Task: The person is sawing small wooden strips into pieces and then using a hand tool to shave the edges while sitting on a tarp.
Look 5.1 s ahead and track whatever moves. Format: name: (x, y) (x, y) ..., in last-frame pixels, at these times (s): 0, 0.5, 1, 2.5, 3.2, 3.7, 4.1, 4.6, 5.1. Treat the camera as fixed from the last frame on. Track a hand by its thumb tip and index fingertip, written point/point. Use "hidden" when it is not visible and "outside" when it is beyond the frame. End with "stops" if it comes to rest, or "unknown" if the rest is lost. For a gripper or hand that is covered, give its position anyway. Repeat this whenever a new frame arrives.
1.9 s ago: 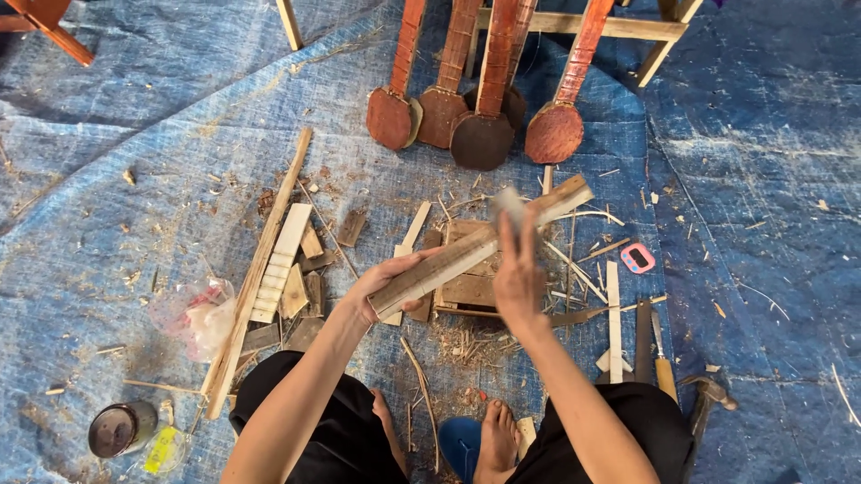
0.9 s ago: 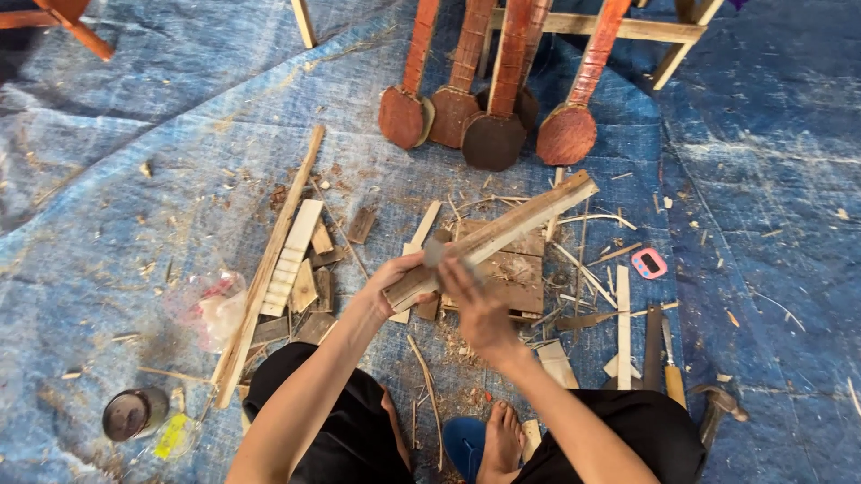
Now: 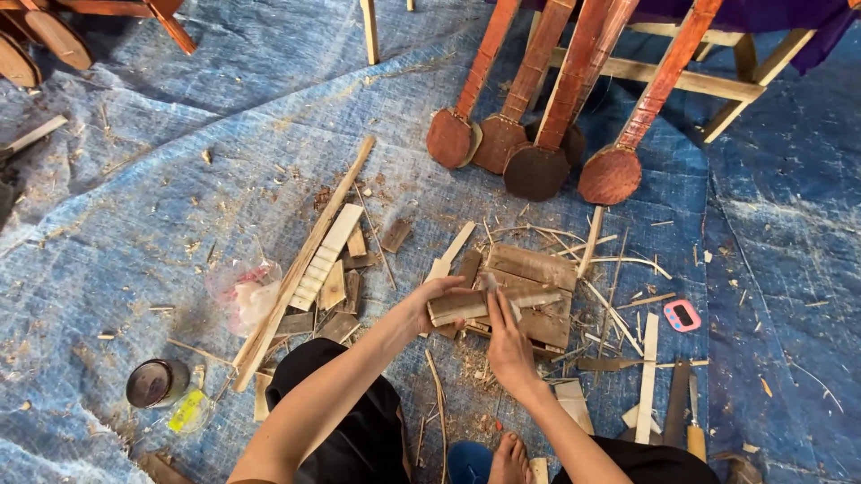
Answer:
long pale wooden instrument neck: (492, 301) (503, 292) (588, 281) (511, 283) (516, 295) (517, 294) (519, 292) (515, 289) (515, 285)
small gray sandpaper piece: (495, 290) (532, 279) (609, 283) (484, 300) (602, 255) (564, 262) (586, 257) (509, 282) (479, 295)
left hand: (461, 277)/(473, 294) (453, 286)/(466, 277) (507, 358)/(530, 319) (460, 327)/(481, 303) (460, 322)/(491, 296) (465, 326)/(494, 292) (466, 327)/(493, 290) (459, 319)/(490, 292) (457, 317)/(480, 301)
right hand: (502, 333)/(488, 290) (535, 302)/(543, 269) (611, 287)/(609, 274) (496, 330)/(475, 311) (598, 288)/(597, 257) (544, 287)/(547, 255) (586, 283)/(575, 250) (535, 314)/(507, 284) (501, 323)/(479, 298)

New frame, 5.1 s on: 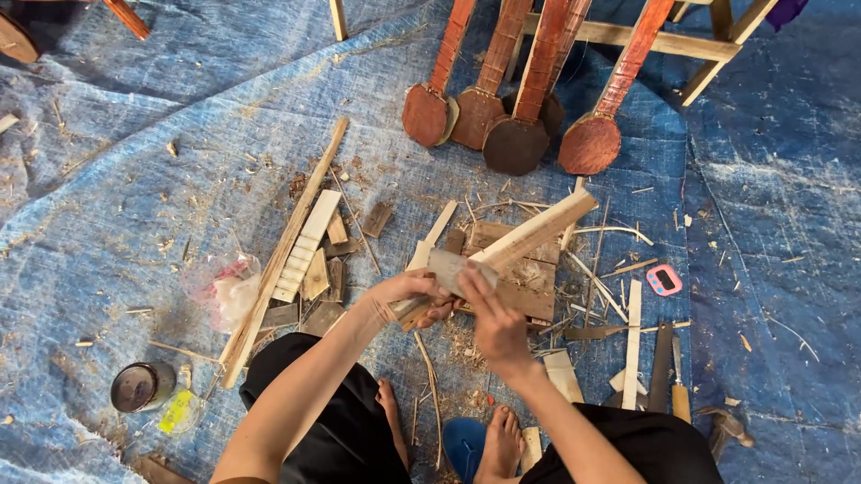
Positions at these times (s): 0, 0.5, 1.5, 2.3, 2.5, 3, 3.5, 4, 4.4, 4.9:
small gray sandpaper piece: (457, 270) (488, 238) (500, 239) (572, 216) (481, 250) (541, 223) (542, 222) (544, 220) (504, 236) (501, 235)
left hand: (439, 294)/(461, 275) (446, 301)/(471, 264) (444, 297)/(469, 260) (442, 302)/(473, 267) (441, 299)/(470, 265) (442, 304)/(475, 268) (447, 308)/(472, 268) (446, 310)/(474, 268) (446, 308)/(472, 268) (446, 294)/(468, 262)
right hand: (482, 297)/(457, 274) (505, 262)/(485, 235) (517, 273)/(497, 246) (571, 254)/(570, 218) (507, 281)/(485, 254) (551, 260)/(536, 227) (547, 264)/(540, 226) (546, 257)/(540, 222) (520, 269)/(510, 236) (514, 267)/(499, 244)

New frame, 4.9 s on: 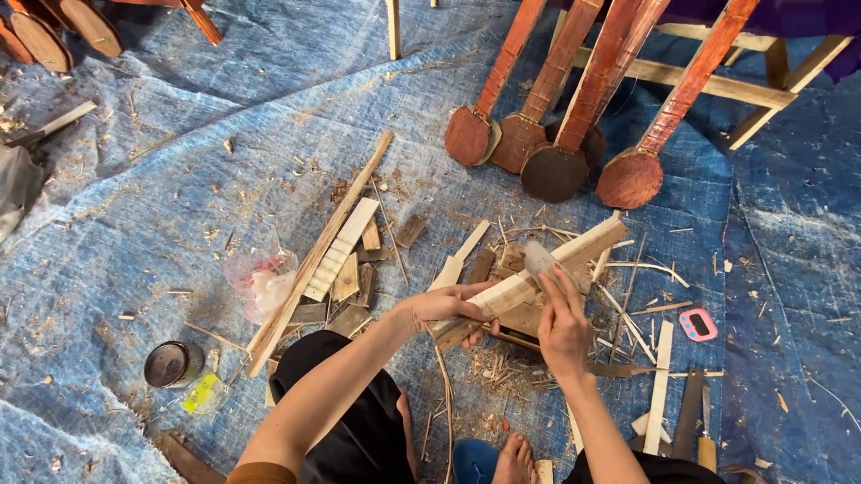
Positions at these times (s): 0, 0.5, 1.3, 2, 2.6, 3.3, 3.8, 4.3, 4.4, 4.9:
small gray sandpaper piece: (543, 263) (502, 296) (536, 271) (551, 262) (580, 260) (495, 289) (509, 278) (574, 259) (578, 265) (516, 280)
left hand: (484, 315)/(508, 286) (483, 304)/(505, 298) (481, 308)/(507, 291) (475, 312)/(499, 297) (478, 315)/(502, 301) (481, 316)/(484, 317) (480, 320)/(505, 304) (475, 312)/(497, 295) (476, 310)/(499, 296) (477, 314)/(504, 299)
right hand: (553, 297)/(541, 273) (532, 340)/(503, 302) (557, 320)/(532, 278) (567, 296)/(542, 263) (583, 295)/(573, 258) (512, 332)/(487, 299) (535, 316)/(500, 284) (578, 299)/(566, 260) (572, 302)/(563, 261) (528, 322)/(502, 284)

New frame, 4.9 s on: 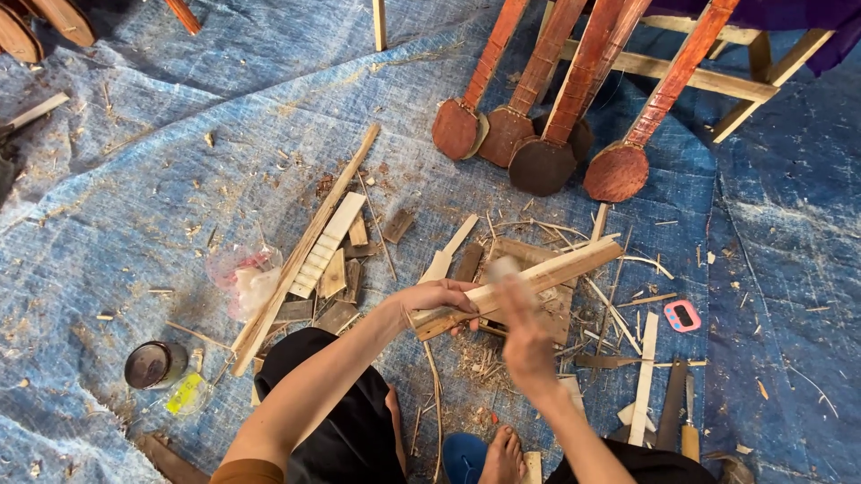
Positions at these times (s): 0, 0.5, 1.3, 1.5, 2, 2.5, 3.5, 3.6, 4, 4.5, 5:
small gray sandpaper piece: (504, 274) (489, 281) (488, 282) (566, 255) (576, 256) (537, 261) (489, 280) (530, 262) (495, 276) (518, 261) (547, 251)
left hand: (467, 310)/(494, 294) (467, 310)/(488, 300) (466, 305)/(483, 297) (464, 306)/(488, 294) (463, 311)/(492, 296) (461, 308)/(492, 291) (462, 319)/(485, 310) (462, 318)/(491, 304) (460, 315)/(491, 296) (458, 304)/(488, 285) (457, 308)/(487, 290)
right hand: (518, 316)/(491, 279) (511, 319)/(481, 291) (503, 323)/(474, 293) (564, 290)/(555, 253) (570, 291)/(562, 253) (543, 301)/(522, 268) (509, 317)/(479, 288) (547, 299)/(524, 265) (517, 311)/(491, 281) (531, 305)/(511, 271) (555, 294)/(538, 258)

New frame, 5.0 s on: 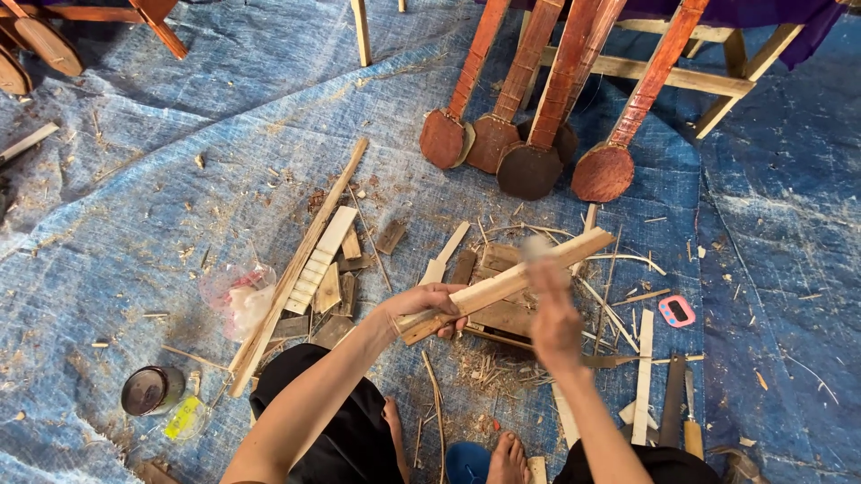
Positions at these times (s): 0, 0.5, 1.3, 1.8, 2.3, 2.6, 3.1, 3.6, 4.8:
small gray sandpaper piece: (538, 251) (550, 255) (515, 263) (539, 257) (564, 252) (486, 280) (485, 277) (519, 257) (476, 284)
right hand: (548, 293)/(530, 258) (555, 293)/(545, 258) (541, 307)/(516, 272) (553, 298)/(538, 262) (569, 291)/(563, 256) (512, 317)/(488, 289) (511, 314)/(487, 288) (537, 300)/(518, 266) (493, 325)/(473, 294)

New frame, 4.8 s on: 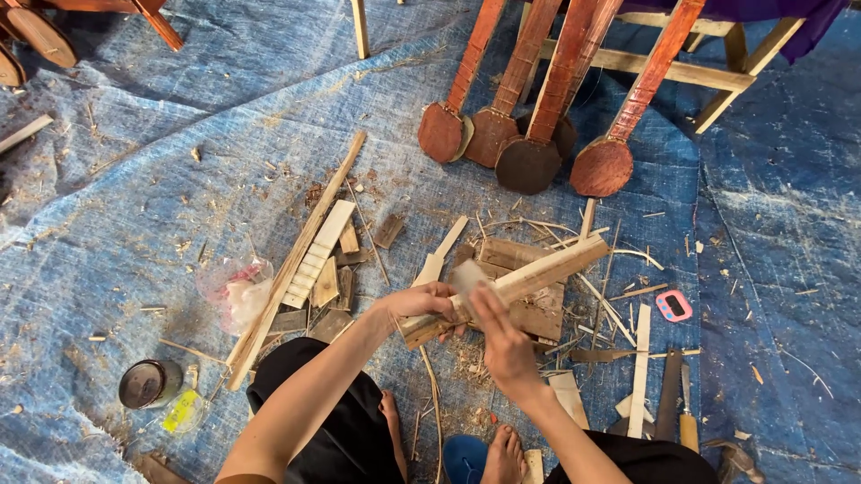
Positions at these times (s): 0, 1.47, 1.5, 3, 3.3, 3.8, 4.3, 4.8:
long pale wooden instrument neck: (506, 290) (504, 283) (504, 282) (506, 290) (499, 280) (518, 257) (515, 266) (516, 271)
small gray sandpaper piece: (472, 281) (485, 267) (505, 255) (554, 249) (544, 249) (486, 268) (476, 280) (510, 264)
left hand: (451, 317)/(473, 301) (453, 312)/(479, 294) (452, 310)/(480, 292) (454, 323)/(486, 303) (451, 317)/(479, 293) (455, 305)/(461, 263) (456, 310)/(455, 279) (455, 312)/(456, 286)
right hand: (489, 321)/(469, 291) (517, 306)/(490, 276) (529, 299)/(503, 268) (561, 288)/(553, 254) (554, 292)/(540, 256) (512, 306)/(487, 280) (496, 316)/(470, 289) (520, 301)/(496, 270)

